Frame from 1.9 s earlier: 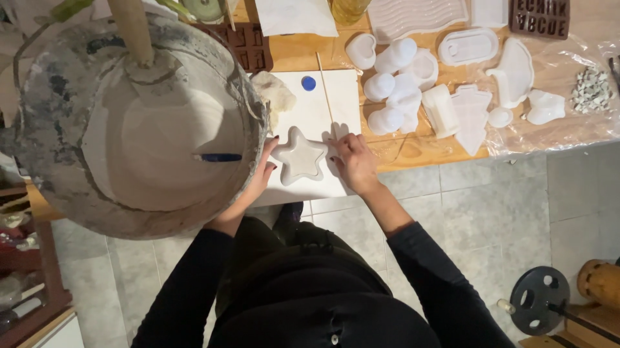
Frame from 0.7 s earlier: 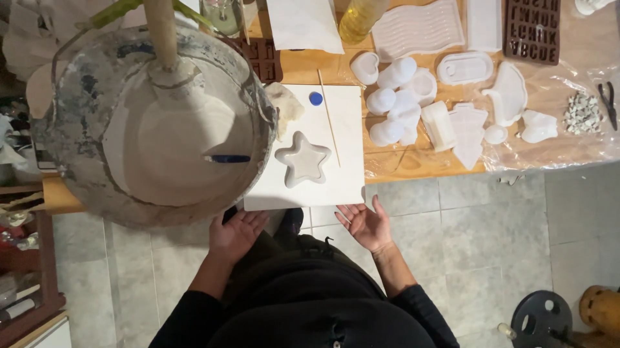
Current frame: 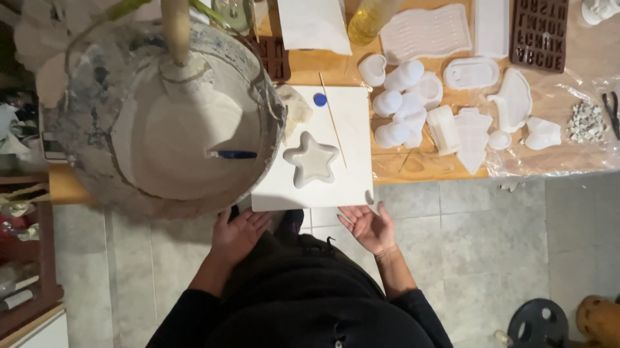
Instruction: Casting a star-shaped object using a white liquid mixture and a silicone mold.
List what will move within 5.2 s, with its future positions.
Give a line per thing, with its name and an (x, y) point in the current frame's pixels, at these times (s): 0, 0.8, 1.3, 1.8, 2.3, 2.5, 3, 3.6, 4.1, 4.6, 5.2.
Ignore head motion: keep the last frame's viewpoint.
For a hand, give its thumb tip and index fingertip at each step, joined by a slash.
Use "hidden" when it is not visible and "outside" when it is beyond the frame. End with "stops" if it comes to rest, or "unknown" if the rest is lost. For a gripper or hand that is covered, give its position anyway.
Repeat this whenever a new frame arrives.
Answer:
left hand: (227, 203)/(262, 202) (230, 204)/(260, 204) (220, 207)/(255, 199) (224, 205)/(255, 201) (223, 199)/(253, 196) (223, 198)/(250, 195) (224, 195)/(251, 194) (235, 200)/(248, 201) (293, 183)/(286, 175) stops
right hand: (383, 200)/(352, 195) (389, 197)/(356, 194) (396, 198)/(357, 192) (389, 194)/(358, 193) (392, 191)/(361, 193) (388, 192)/(358, 193) (394, 194)/(357, 196) (386, 193)/(368, 192) (311, 184)/(320, 173) stops

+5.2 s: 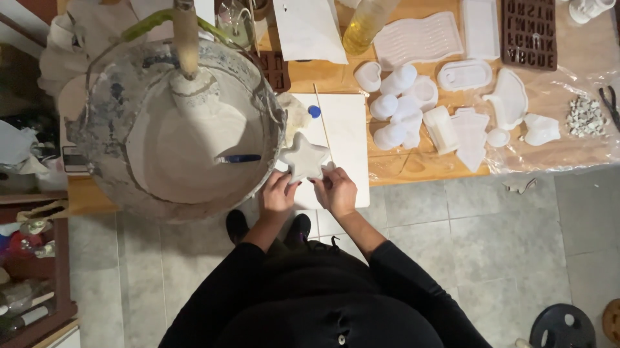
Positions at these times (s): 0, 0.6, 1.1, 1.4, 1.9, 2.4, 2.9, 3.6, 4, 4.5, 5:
star-shaped silicone mold: (304, 159) (303, 158) (303, 158) (305, 156) (305, 156) (305, 161) (303, 166) (306, 169) (290, 163) stops
blue-handled spoon: (236, 159) (236, 159) (236, 159) (236, 159) (236, 159) (236, 159) (236, 159) (236, 159) (236, 159) (214, 145) (137, 118)
left hand: (298, 181)/(292, 175) (295, 189)/(279, 176) (293, 187)/(280, 176) (297, 184)/(288, 176) (296, 183)/(287, 174) (296, 185)/(289, 179) (284, 192)/(277, 184) (283, 171)/(287, 153) (269, 212)/(272, 195) (180, 221)/(183, 210) (126, 211)/(139, 207)
right hand: (313, 179)/(323, 174) (318, 185)/(333, 171) (321, 183)/(335, 171) (320, 180)/(329, 171) (321, 180)/(331, 171) (318, 184)/(328, 178) (325, 195)/(332, 184) (335, 174)/(327, 152) (320, 145)/(320, 127) (236, 142)/(234, 137) (149, 123)/(146, 118)

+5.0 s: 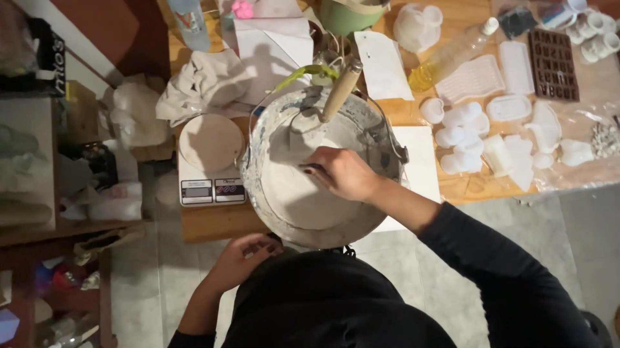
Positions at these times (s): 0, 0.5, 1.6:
blue-handled spoon: (310, 170) (321, 195) (452, 195)
left hand: (271, 251)/(277, 246) (281, 262)/(284, 254) (377, 266)/(375, 253)
right hand: (313, 173)/(309, 169) (333, 185)/(331, 189) (480, 201)/(479, 201)

